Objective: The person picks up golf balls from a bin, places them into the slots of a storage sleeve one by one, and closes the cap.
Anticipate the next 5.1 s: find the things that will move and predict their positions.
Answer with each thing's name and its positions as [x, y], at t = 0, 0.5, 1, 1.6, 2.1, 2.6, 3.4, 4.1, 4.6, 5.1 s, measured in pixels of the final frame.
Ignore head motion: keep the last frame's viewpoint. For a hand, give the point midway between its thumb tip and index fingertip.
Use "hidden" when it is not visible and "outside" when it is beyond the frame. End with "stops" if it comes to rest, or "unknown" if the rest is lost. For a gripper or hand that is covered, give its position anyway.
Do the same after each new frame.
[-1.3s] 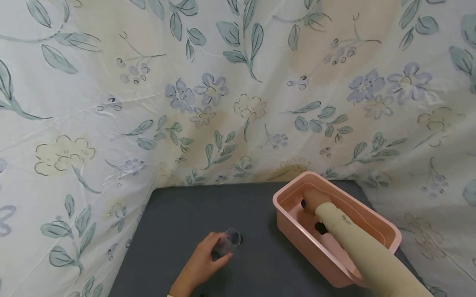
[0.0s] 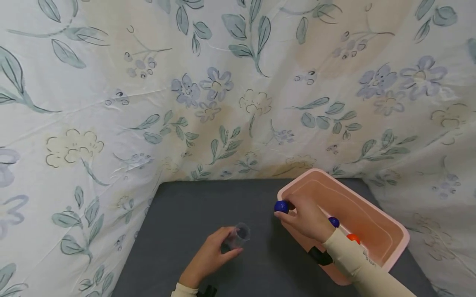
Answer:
blue golf ball: [282, 208] [260, 222] [252, 228] [232, 251] [232, 253] [231, 253] [230, 253] stops
right hand: [280, 215] [258, 224] [250, 231] [249, 232] [279, 209] [301, 201] [324, 210] unknown

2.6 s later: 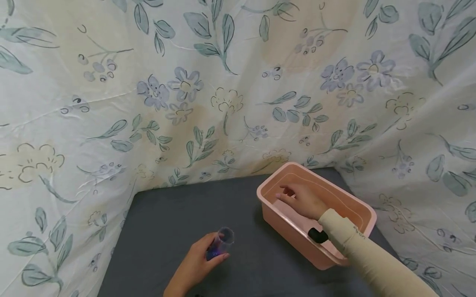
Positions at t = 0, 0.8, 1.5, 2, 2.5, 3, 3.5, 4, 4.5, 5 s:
blue golf ball: [309, 211] [309, 211] hidden hidden hidden [297, 200] [285, 197] [270, 201] [256, 212] [243, 220]
right hand: [279, 192] [301, 199] unknown

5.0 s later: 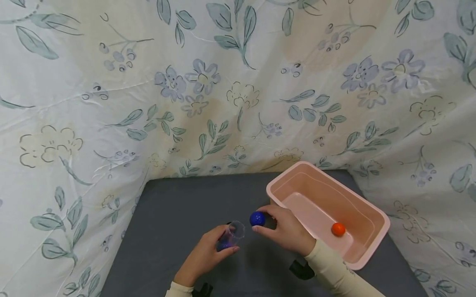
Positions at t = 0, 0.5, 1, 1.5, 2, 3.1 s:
blue golf ball: [257, 219] [249, 224] [241, 230] [233, 240] stops
right hand: [255, 222] [246, 227] [239, 231] [246, 225] [271, 211] [310, 195]

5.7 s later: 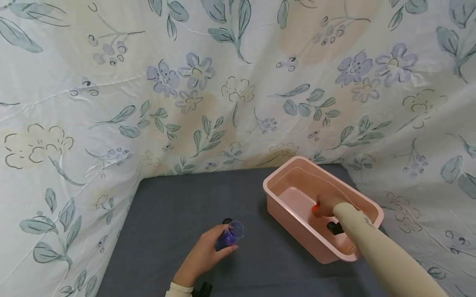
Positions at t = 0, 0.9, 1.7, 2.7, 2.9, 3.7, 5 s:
clear plastic storage sleeve: [231, 234] [233, 235] [231, 233] [231, 234] [230, 234] [229, 236] [219, 247]
orange golf ball: hidden [308, 199] [288, 192] [250, 214] [247, 216] [236, 226] [220, 243]
left hand: [237, 238] [239, 240] [238, 237] [238, 237] [238, 237] [238, 238] [228, 247]

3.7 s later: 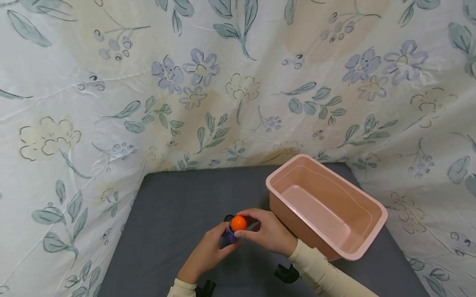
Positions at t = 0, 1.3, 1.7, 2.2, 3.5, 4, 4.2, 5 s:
clear plastic storage sleeve: [232, 233] [221, 244] stops
black round cap: [230, 219] [229, 223] [229, 224] [230, 222] [232, 217] [225, 230] [224, 233] [225, 238]
orange golf ball: [239, 224] [223, 240] [222, 242] [224, 239] [222, 241] [222, 241] hidden hidden
left hand: [241, 236] [231, 244] [231, 246] [230, 243] [219, 233] [222, 231] [223, 233] [224, 236]
right hand: [236, 225] [229, 221] [226, 226] [228, 225] [228, 220] [226, 234] [226, 237] [225, 242]

